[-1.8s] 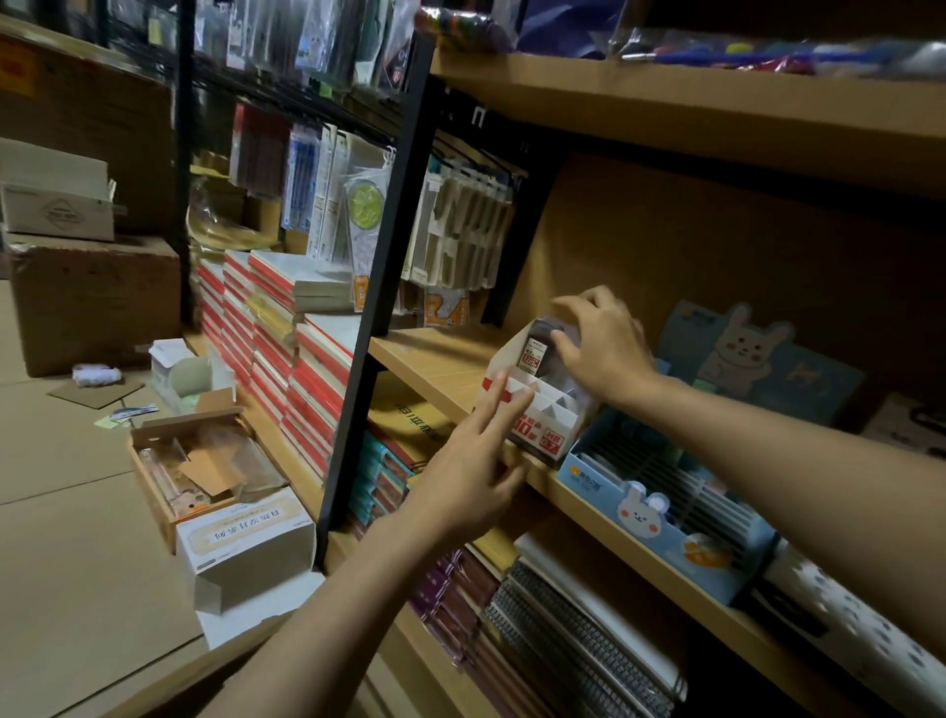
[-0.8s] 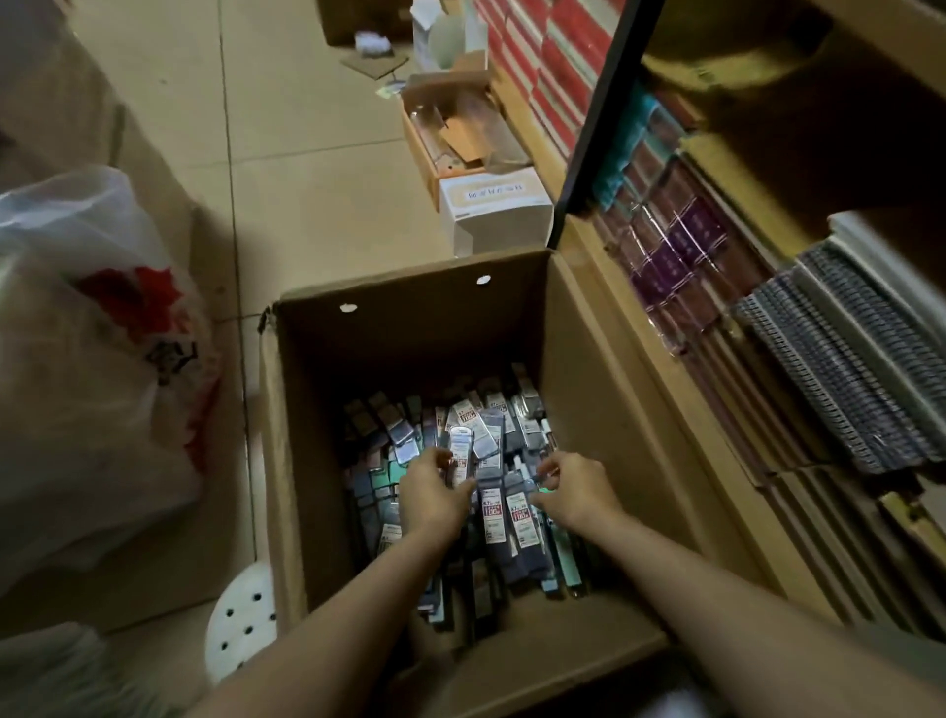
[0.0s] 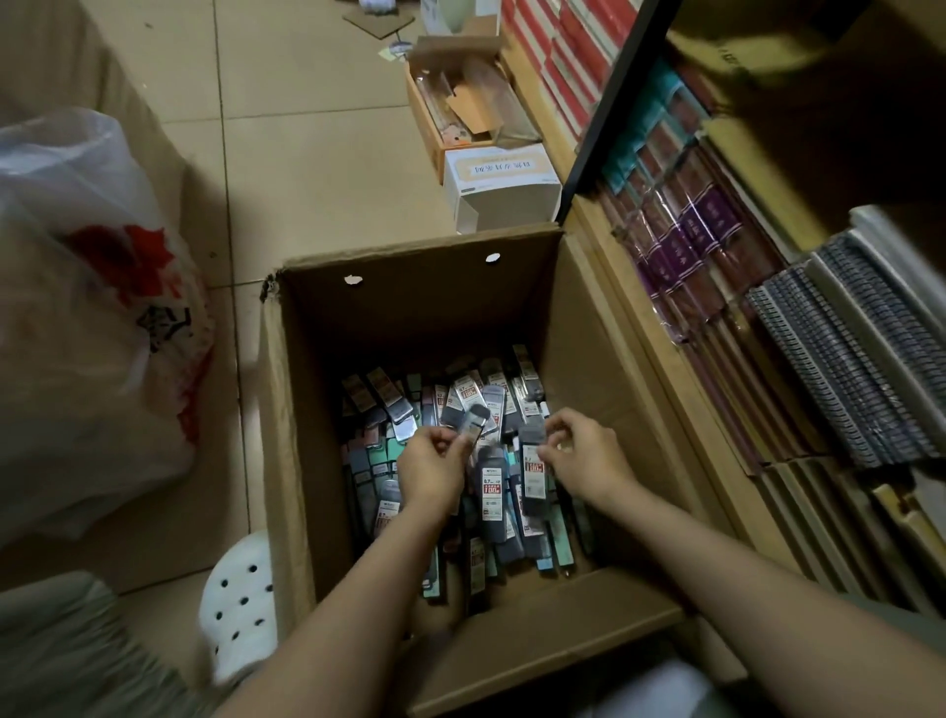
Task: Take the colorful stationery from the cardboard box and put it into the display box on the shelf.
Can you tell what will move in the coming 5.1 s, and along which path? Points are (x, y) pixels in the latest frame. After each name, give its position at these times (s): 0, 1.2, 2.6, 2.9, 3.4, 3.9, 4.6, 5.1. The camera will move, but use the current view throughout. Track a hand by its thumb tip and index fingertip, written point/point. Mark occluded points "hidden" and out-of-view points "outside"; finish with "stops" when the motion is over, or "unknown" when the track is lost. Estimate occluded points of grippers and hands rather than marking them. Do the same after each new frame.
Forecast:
black pencil lead case: (469, 429) (460, 471) hidden hidden hidden hidden hidden hidden
black pencil lead case: (534, 471) (480, 467) (894, 213) outside outside outside outside outside
blue pencil lead case: hidden (521, 489) outside outside outside outside outside outside
left hand: (462, 432)/(456, 440) (481, 483)/(471, 474) (874, 230)/(880, 213) outside outside outside outside outside
right hand: (537, 447)/(540, 432) (517, 477)/(531, 459) outside outside unknown

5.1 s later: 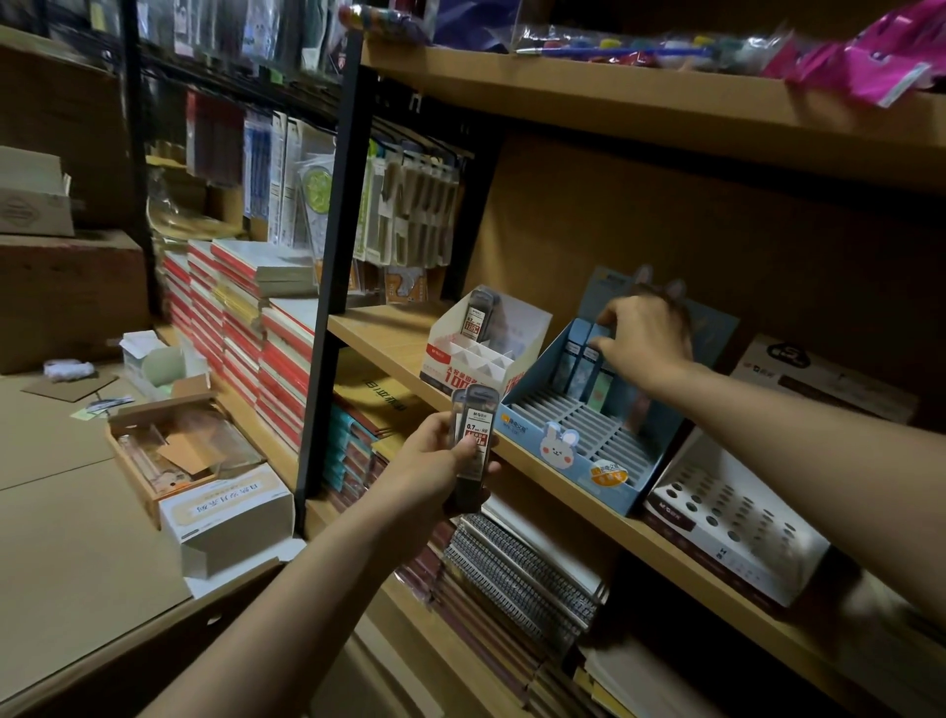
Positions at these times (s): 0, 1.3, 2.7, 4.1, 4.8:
black pencil lead case: hidden (398, 400) (491, 316) (509, 330) hidden
black pencil lead case: (473, 441) (508, 297) hidden (480, 316) hidden
left hand: (472, 439)/(480, 416) (403, 392)/(406, 374) (510, 336)/(501, 314) (491, 403)/(500, 359) (286, 698)/(302, 676)
right hand: (593, 335)/(601, 320) (522, 263)/(520, 244) (494, 296)/(486, 286) (511, 308)/(513, 292) (342, 606)/(333, 609)

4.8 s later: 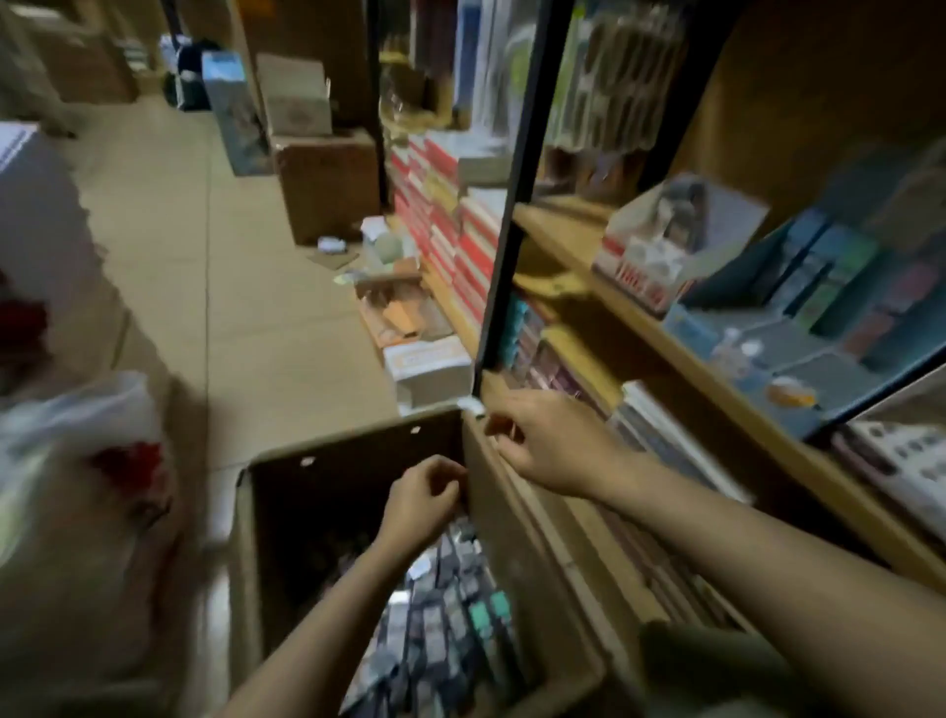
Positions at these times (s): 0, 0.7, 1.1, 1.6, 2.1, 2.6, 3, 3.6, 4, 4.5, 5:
black pencil lead case: hidden (398, 620) (401, 616) (395, 594) (392, 606) (396, 612) hidden hidden hidden hidden hidden
black pencil lead case: hidden (455, 611) (468, 596) (416, 601) (412, 614) (414, 618) (417, 601) (396, 603) (412, 540) (544, 416) (645, 355)
green pencil lead case: hidden hidden (446, 605) (446, 605) (446, 605) (436, 610) (397, 580) (381, 583) (407, 551) (579, 451) (690, 356)
blue pencil lead case: hidden hidden hidden hidden hidden hidden hidden (456, 608) (460, 559) (611, 450) (887, 288)
left hand: (454, 486)/(466, 477) (384, 642)/(384, 626) (410, 588)/(406, 589) (419, 593)/(403, 574) (414, 605)/(397, 593) (418, 610)/(404, 597) (426, 596)/(419, 580) (417, 603)/(402, 587) (436, 552)/(416, 528) (577, 426)/(575, 399) (682, 361)/(671, 320)
right hand: (497, 434)/(491, 435) (460, 615)/(464, 592) (480, 604)/(476, 590) (432, 605)/(434, 589) (481, 645)/(465, 594) (486, 626)/(473, 579) (440, 578)/(437, 554) (456, 602)/(463, 589) (464, 551)/(465, 503) (608, 422)/(633, 377) (872, 272)/outside

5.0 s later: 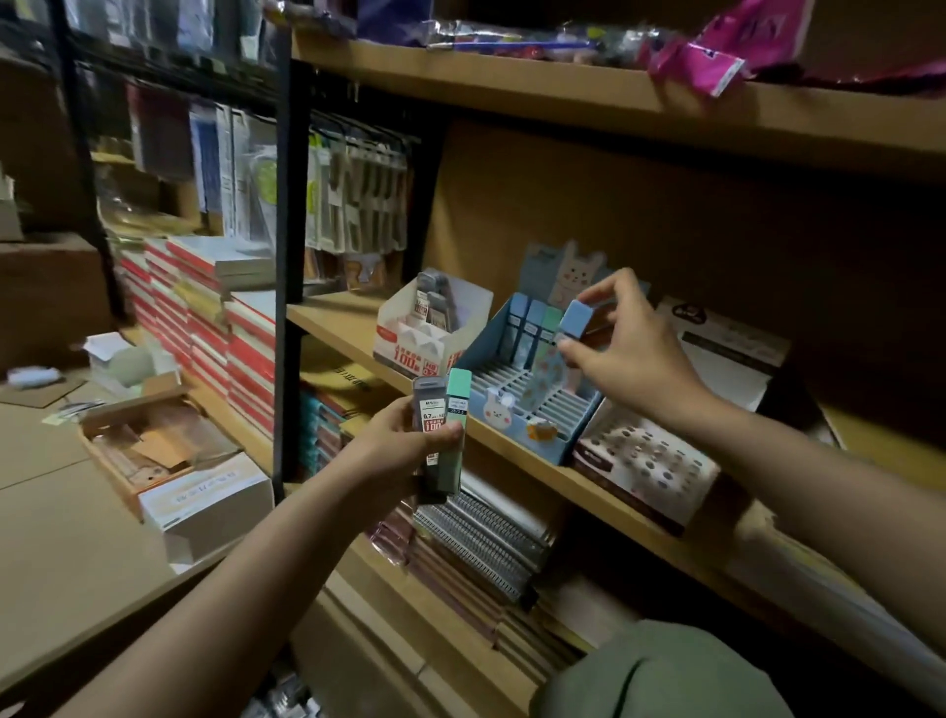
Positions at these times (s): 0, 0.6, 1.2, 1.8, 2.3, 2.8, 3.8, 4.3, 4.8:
black pencil lead case: hidden hidden hidden hidden hidden hidden (433, 405) (365, 384) (372, 398)
black pencil lead case: (430, 432) (408, 415) (416, 416) (427, 420) (441, 419) (436, 422) (458, 405) (446, 279) (451, 295)
green pencil lead case: (454, 428) (417, 399) (422, 404) (487, 377) (553, 333) (555, 342) (538, 341) stops
blue pencil lead case: (556, 352) (513, 325) (506, 327) (496, 323) stops
left hand: (459, 429)/(444, 396) (434, 409)/(422, 380) (443, 412)/(429, 384) (438, 414)/(450, 392) (445, 417)/(450, 397) (442, 418)/(445, 395) (461, 409)/(457, 370) (374, 362)/(383, 347) (379, 378)/(386, 363)
right hand: (553, 340)/(579, 300) (520, 313)/(528, 291) (514, 311)/(517, 283) (502, 361)/(512, 332) (559, 311)/(571, 295) (560, 324)/(572, 308) (463, 371)/(463, 342) (459, 253)/(472, 238) (454, 276)/(463, 264)

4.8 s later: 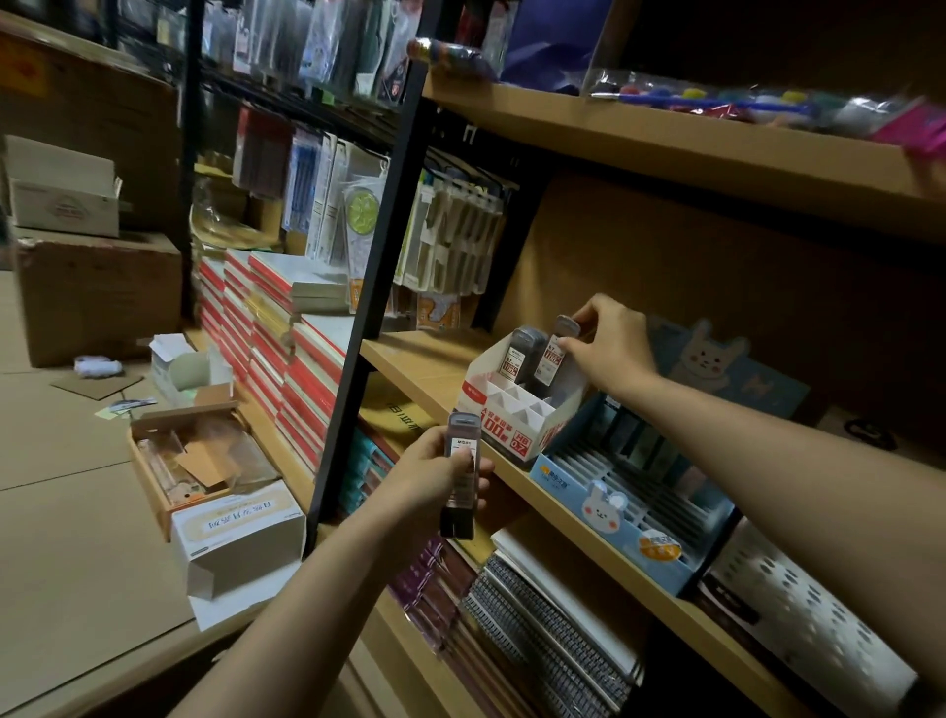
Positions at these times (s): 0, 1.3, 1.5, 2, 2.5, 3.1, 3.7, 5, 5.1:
black pencil lead case: (461, 474) (469, 471) (478, 453) (570, 343) (542, 372) stops
black pencil lead case: (551, 358) (542, 376) hidden hidden hidden hidden hidden hidden hidden
left hand: (468, 448)/(475, 429) (478, 447)/(481, 436) (482, 434)/(491, 415) (541, 443)/(531, 379) (541, 464)/(540, 394) (445, 572)/(450, 575) outside outside outside
right hand: (558, 338)/(571, 326) (548, 349)/(558, 335) (501, 368)/(501, 357) (592, 305)/(595, 291) (552, 345)/(560, 330) (482, 546)/(476, 549) outside outside outside

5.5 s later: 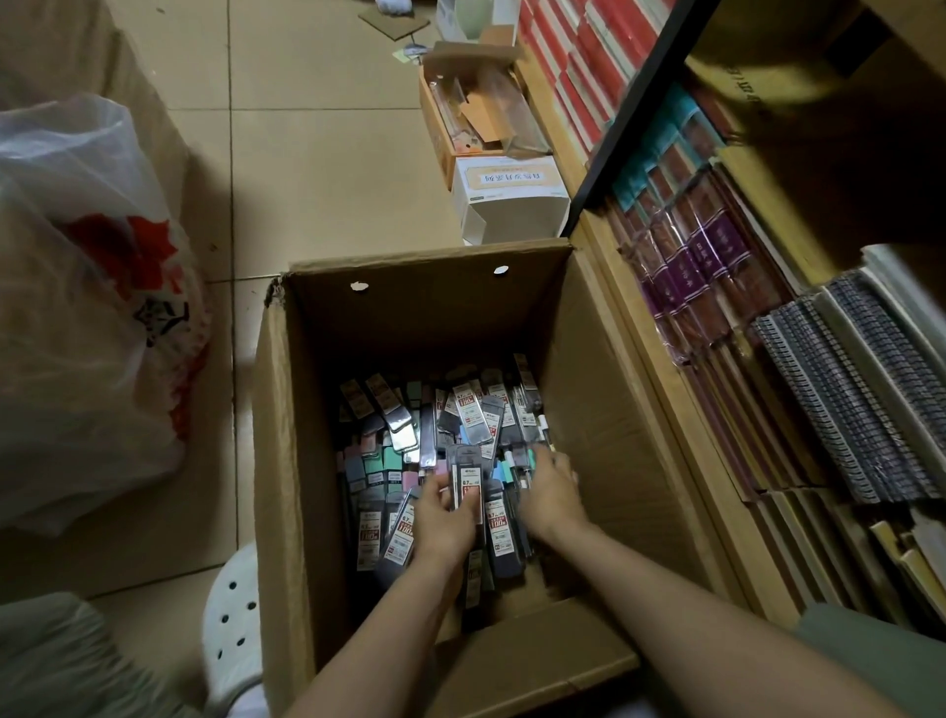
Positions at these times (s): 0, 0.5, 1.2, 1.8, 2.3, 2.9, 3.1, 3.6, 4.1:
black pencil lead case: (455, 486) (459, 488) (665, 393) outside outside outside outside outside outside
black pencil lead case: (470, 489) (473, 493) (746, 290) outside outside outside outside outside outside
green pencil lead case: (532, 466) (535, 485) (890, 334) hidden outside outside hidden hidden hidden
left hand: (474, 490)/(470, 478) (475, 493)/(469, 480) (761, 307)/(747, 289) outside outside outside outside outside outside
right hand: (525, 493)/(531, 443) (539, 488)/(537, 445) (837, 290)/outside unknown

